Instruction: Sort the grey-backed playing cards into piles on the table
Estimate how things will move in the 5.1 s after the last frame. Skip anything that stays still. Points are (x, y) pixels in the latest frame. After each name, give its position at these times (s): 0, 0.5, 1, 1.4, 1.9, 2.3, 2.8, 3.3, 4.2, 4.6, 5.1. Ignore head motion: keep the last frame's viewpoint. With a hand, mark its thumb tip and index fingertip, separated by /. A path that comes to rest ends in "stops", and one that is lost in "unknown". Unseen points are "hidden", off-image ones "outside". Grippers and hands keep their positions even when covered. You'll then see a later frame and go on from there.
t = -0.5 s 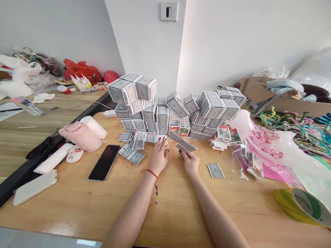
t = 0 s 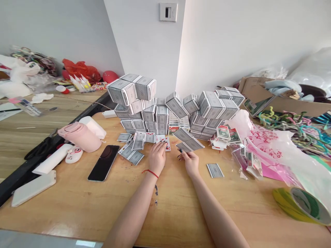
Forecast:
joined grey-backed playing cards: (188, 141) (185, 140) (176, 157) (170, 150) (161, 145) (172, 146) (174, 160) (165, 150) stops
red hearts playing card: (164, 144) (172, 152) (185, 142) (187, 147) (184, 163) (185, 169) (185, 169) (186, 147) (185, 148) (184, 152) (184, 152)
left hand: (165, 150)/(168, 144) (169, 152)/(171, 148) (188, 171)/(179, 147) (173, 154)/(175, 144) (160, 147)/(164, 145) (176, 155)/(178, 154) (174, 153)/(177, 151) (164, 147)/(163, 144) (165, 147)/(164, 143) stops
right hand: (182, 152)/(180, 153) (178, 155)/(175, 152) (181, 157)/(180, 147) (186, 152)/(189, 145) (189, 148)/(188, 157) (182, 152)/(181, 156) (185, 153)/(185, 158) (190, 150)/(191, 144) (187, 150)/(186, 150) (184, 152)/(185, 153) (186, 153)/(186, 155)

